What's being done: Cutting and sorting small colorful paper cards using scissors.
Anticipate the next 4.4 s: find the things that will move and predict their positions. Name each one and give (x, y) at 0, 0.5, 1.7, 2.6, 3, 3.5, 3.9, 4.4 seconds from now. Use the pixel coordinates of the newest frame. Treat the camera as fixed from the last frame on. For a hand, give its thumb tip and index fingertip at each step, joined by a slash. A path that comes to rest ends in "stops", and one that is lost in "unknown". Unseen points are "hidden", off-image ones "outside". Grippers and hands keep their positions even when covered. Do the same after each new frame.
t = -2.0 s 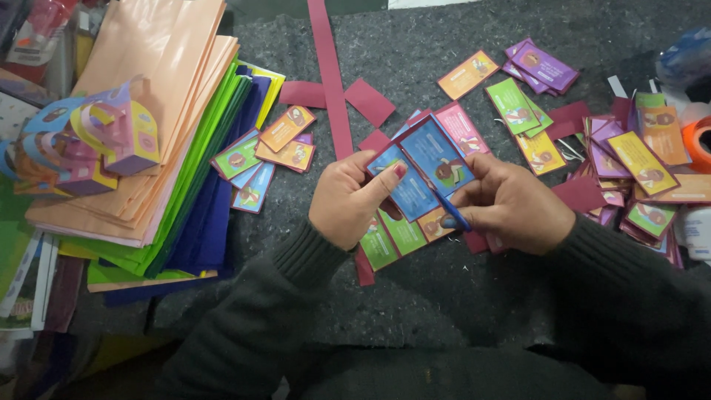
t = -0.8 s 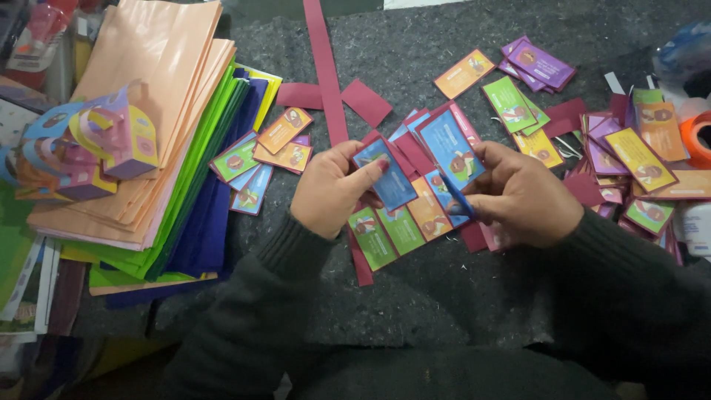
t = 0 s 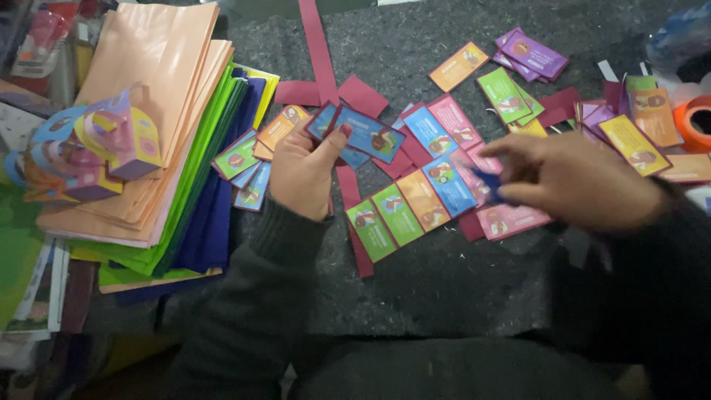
blue-handled scissors: (484, 178) (499, 170) (518, 127) (468, 188) (465, 180) stops
blue card: (331, 131) (390, 156) stops
blue card: (368, 134) (412, 136) stops
blue card with cartoon figure: (450, 186) (450, 186) (487, 172) (436, 78) (462, 100) (463, 98) (462, 96) (458, 92)
orange card: (423, 201) (423, 201) (458, 187) (401, 99) (425, 117) (427, 115) (426, 113) (422, 111)
green card: (397, 216) (397, 216) (417, 189) (365, 123) (386, 138) stops
green card: (371, 231) (371, 231) (381, 194) (332, 145) (351, 160) stops
left hand: (345, 131)/(349, 124) (387, 153)/(362, 126) (387, 183)/(391, 158) (337, 142)/(343, 126) (359, 156)/(368, 143) stops
right hand: (495, 201)/(476, 153) (513, 189)/(506, 158) (509, 165)/(516, 131) (483, 207)/(465, 180) (476, 208)/(459, 179) (473, 209)/(455, 179) (474, 206)/(457, 176) (475, 198)/(460, 176)

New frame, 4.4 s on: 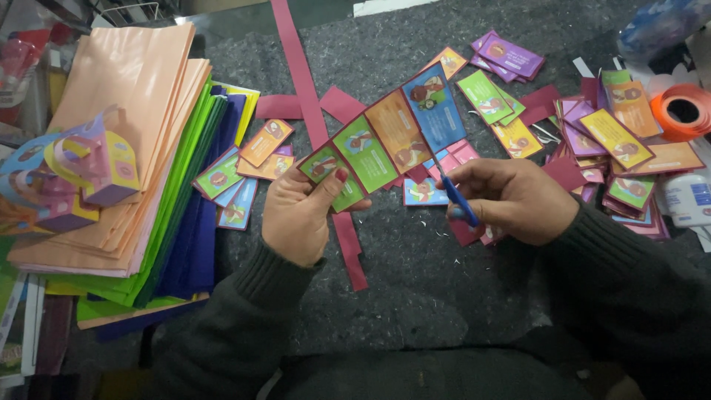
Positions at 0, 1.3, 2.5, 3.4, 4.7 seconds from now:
blue-handled scissors: (450, 187) (451, 183) (462, 184) (461, 183) (435, 207)
blue card with cartoon figure: (434, 108) (449, 120) (462, 127) (456, 127) hidden
orange card: (398, 131) (413, 143) (428, 154) (427, 156) (415, 137)
green card: (366, 153) (379, 165) (392, 173) (391, 174) (382, 161)
green card: (332, 177) (345, 187) (357, 194) (357, 194) (348, 184)
left hand: (339, 172)/(346, 160) (353, 180)/(361, 166) (364, 189)/(374, 175) (365, 188)/(375, 174) (357, 183)/(368, 170)
right hand: (461, 209)/(445, 187) (460, 203)/(444, 178) (459, 196)/(453, 152) (459, 188)/(457, 141) (443, 238)/(420, 187)

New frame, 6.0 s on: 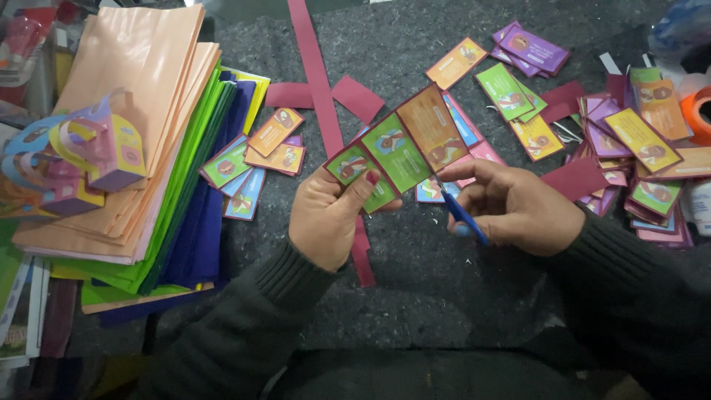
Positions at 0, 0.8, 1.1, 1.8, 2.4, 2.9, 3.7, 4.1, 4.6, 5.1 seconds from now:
blue-handled scissors: (450, 201) (448, 195) (450, 199) (450, 195) (457, 199) (455, 193) (455, 215) (446, 220) (443, 217) (442, 213)
orange card: (432, 128) (427, 124) (445, 139) (440, 134) (450, 144) (458, 152) (446, 154) stops
green card: (397, 153) (391, 151) (407, 165) (404, 160) (417, 172) (421, 175) (387, 133) (405, 143) stops
green card: (361, 177) (358, 176) (370, 187) (369, 184) (382, 192) (385, 193) (357, 164) (372, 171) stops
left hand: (370, 175)/(379, 160) (367, 173)/(378, 158) (380, 183)/(393, 169) (379, 180)/(392, 167) (390, 188)/(404, 173) (393, 190)/(405, 174) (358, 167)/(370, 139) (372, 178)/(381, 152) stops
right hand: (462, 231)/(439, 180) (462, 221)/(443, 178) (462, 221)/(450, 175) (460, 214)/(449, 176) (460, 212)/(456, 147) (460, 209)/(464, 138) (471, 238)/(450, 205) (460, 248)/(443, 223) (457, 245)/(442, 224) (454, 239)/(441, 219)

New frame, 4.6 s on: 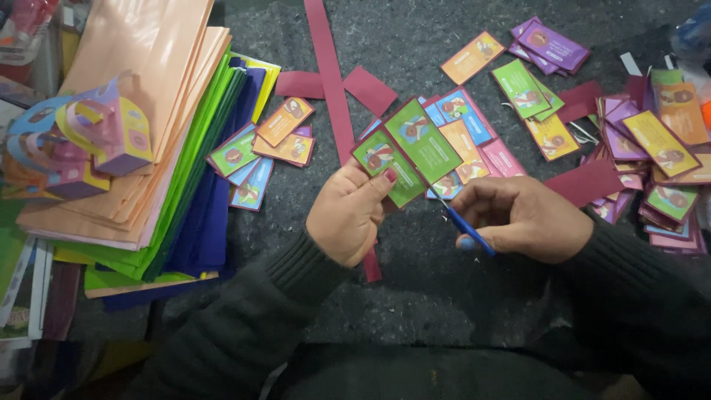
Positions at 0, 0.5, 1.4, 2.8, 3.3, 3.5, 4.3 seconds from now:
blue-handled scissors: (454, 216) (453, 212) (448, 213) (453, 208) (515, 180) (610, 109) (522, 152)
green card: (423, 140) (420, 137) (434, 153) (451, 168) (460, 174) stops
green card: (389, 167) (386, 164) (398, 180) (416, 195) (360, 151) (372, 164) (411, 158)
left hand: (388, 174)/(398, 154) (384, 170)/(396, 151) (384, 167)/(404, 170) (408, 182)/(423, 189) (347, 141)/(365, 140) (364, 155)/(375, 154) (435, 238)/(438, 178)
right hand: (468, 245)/(453, 223) (465, 239)/(452, 217) (465, 236)/(443, 207) (457, 230)/(442, 166) (511, 203)/(501, 142) (574, 149)/(593, 114) (522, 176)/(518, 164)

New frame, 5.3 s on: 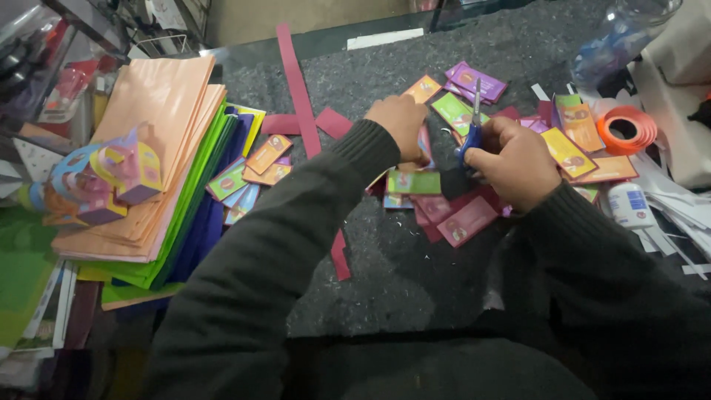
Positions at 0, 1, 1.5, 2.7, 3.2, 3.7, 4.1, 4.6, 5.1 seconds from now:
blue-handled scissors: (474, 130) (436, 167) (400, 204) (400, 188) (400, 186) (401, 186) (401, 182) (403, 183) (485, 119)
pink card: hidden (340, 130) (338, 142) (357, 154) (355, 152) (355, 152) (360, 156) (361, 156) (349, 152)
pink card: hidden (388, 117) (375, 116) (391, 130) (390, 126) (392, 126) (397, 134) (392, 132) (385, 149)
left hand: (422, 158)/(413, 124) (311, 138)/(311, 122) (303, 153)/(301, 139) (323, 158)/(326, 146) (322, 158)/(325, 145) (323, 159)/(325, 145) (328, 162)/(330, 148) (330, 162)/(333, 148) (324, 157)/(320, 137)
right hand: (468, 154)/(470, 143) (431, 188)/(421, 160) (402, 231)/(389, 203) (401, 215)/(387, 187) (399, 212)/(387, 188) (399, 211)/(390, 192) (398, 207)/(388, 181) (400, 205)/(393, 188) (468, 144)/(472, 131)

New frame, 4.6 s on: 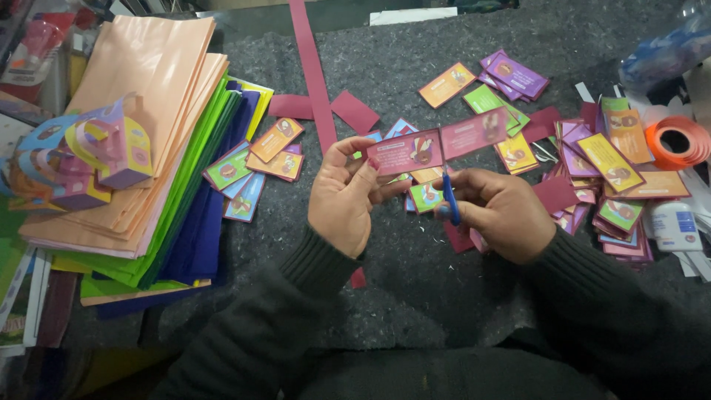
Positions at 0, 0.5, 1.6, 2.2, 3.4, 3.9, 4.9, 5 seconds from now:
blue-handled scissors: (448, 183) (559, 117) (536, 155) (660, 136) (462, 212) (456, 200) (450, 194) (450, 194)
green card: (429, 196) (429, 196) (429, 196) (433, 172) (420, 206) stops
pink card: (404, 152) (388, 145) (404, 159) (384, 158) hidden hidden hidden hidden
pink card: (474, 133) (465, 156) stops
pink two-card strip: hidden hidden hidden (461, 176) (416, 138) (429, 146) stops
left hand: (371, 157)/(373, 142) (362, 151)/(358, 128) (401, 184)/(406, 165) (398, 178)/(411, 182) (381, 168)/(383, 147) (392, 173)/(397, 149) stops
right hand: (444, 209)/(435, 188) (535, 146)/(538, 130) (555, 181)/(548, 142) (659, 154)/(680, 115) (486, 235)/(463, 209) (474, 230)/(453, 201) (462, 224)/(448, 198) (460, 224)/(447, 200)

